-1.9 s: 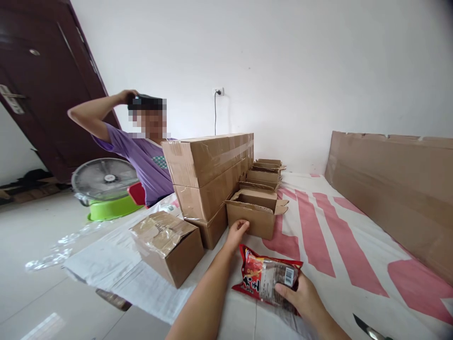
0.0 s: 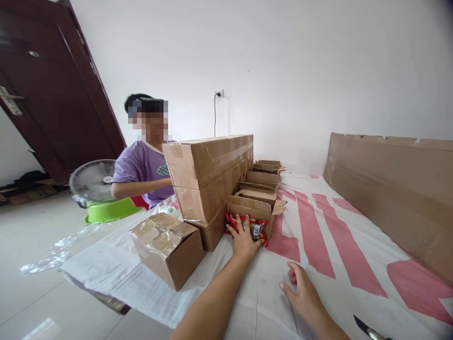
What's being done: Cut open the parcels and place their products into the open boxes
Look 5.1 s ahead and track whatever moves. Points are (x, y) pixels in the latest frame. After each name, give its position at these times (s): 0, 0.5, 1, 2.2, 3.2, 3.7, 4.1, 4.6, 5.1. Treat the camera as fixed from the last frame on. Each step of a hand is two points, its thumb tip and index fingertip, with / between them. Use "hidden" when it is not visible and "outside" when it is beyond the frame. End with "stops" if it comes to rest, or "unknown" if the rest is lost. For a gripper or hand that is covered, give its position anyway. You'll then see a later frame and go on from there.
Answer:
taped cardboard parcel: (168, 248) (168, 248) (168, 248) (170, 248) (278, 267) (280, 270) (287, 281) (298, 302) (297, 308)
green utility knife: (374, 331) (374, 331) (374, 331) (374, 331) (374, 331) (374, 331) (374, 331) outside (308, 280)
left hand: (261, 240)/(246, 216) (260, 233)/(247, 213) (257, 238)/(254, 224) (129, 240)/(137, 237) (234, 249)/(237, 267) (248, 250)/(253, 248) unknown
right hand: (285, 283)/(287, 265) (284, 282)/(284, 266) (287, 279)/(284, 272) (283, 295)/(279, 291) (319, 255)/(310, 260) (317, 256)/(308, 258) unknown

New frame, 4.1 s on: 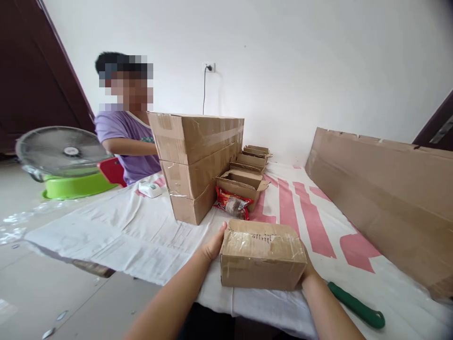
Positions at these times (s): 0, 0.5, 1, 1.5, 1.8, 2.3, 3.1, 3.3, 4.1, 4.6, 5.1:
taped cardboard parcel: (262, 247) (271, 260) (270, 264) (271, 265) (272, 264) (278, 263) (274, 258) stops
green utility knife: (352, 303) (333, 293) (254, 237) (261, 240) (286, 240) (310, 248) (311, 251) (321, 251) (340, 256) (349, 257) (346, 296)

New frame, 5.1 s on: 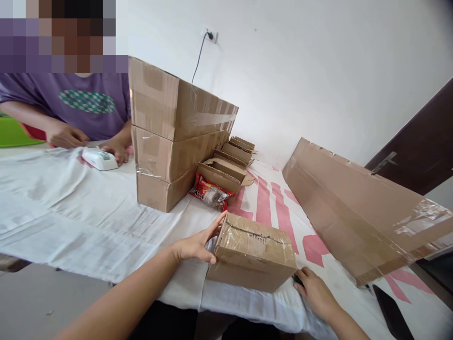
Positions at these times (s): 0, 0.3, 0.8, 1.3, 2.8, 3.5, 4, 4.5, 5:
right hand: (299, 278)/(292, 273) (299, 243)/(292, 236) (294, 241)/(289, 241) (286, 240)/(281, 246) unknown

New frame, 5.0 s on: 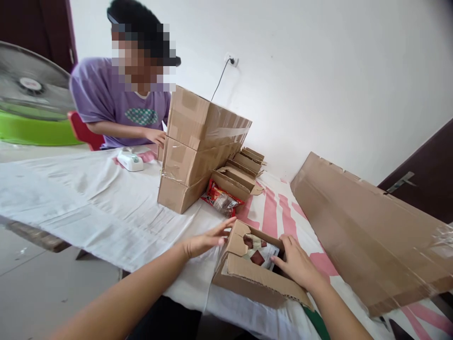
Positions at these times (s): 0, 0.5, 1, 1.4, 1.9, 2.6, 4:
taped cardboard parcel: (259, 266) (263, 269) (263, 267) (264, 268) (278, 274) stops
white Super Meal packet: (260, 254) (260, 254) (260, 254) (260, 260) (282, 254) (284, 189) outside
left hand: (224, 240)/(237, 217) (253, 255)/(246, 252) (234, 264)/(231, 240) (239, 268)/(251, 240) (257, 246)/(256, 236) (278, 173)/(274, 169) outside
right hand: (275, 257)/(277, 244) (272, 261)/(274, 237) (273, 257)/(277, 252) (272, 263)/(275, 256) (300, 237)/(292, 241) (302, 184)/(302, 187) outside/(327, 335)

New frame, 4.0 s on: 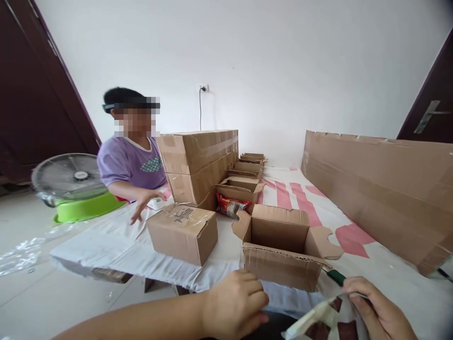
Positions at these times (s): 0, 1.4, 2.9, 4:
taped cardboard parcel: (281, 248) (242, 210) (243, 193) (239, 188)
white Super Meal packet: (331, 323) (260, 248) (259, 250) (230, 205)
left hand: (268, 319)/(266, 310) (235, 230)/(235, 238) (240, 207)/(237, 206) (232, 215)/(236, 200)
right hand: (352, 297)/(345, 293) (269, 233)/(271, 232) (270, 240)/(269, 235) (273, 234)/(275, 231)

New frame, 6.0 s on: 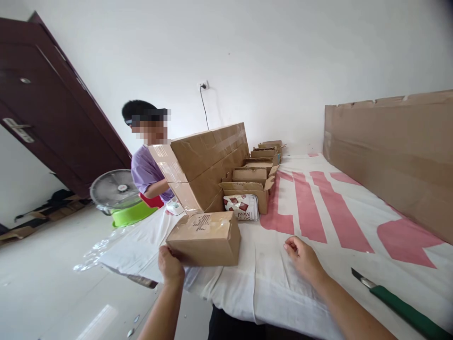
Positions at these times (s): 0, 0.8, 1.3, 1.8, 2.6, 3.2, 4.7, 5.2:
green utility knife: (393, 301) (393, 301) (393, 301) (393, 301) (284, 231) (304, 234) (358, 248) (384, 291)
taped cardboard parcel with black print: (205, 238) (283, 240) (286, 243) stops
left hand: (162, 244)/(173, 252) (243, 233)/(243, 243) (247, 239)/(246, 231) (244, 237)/(248, 222) stops
right hand: (286, 245)/(286, 248) (308, 232)/(308, 243) unknown

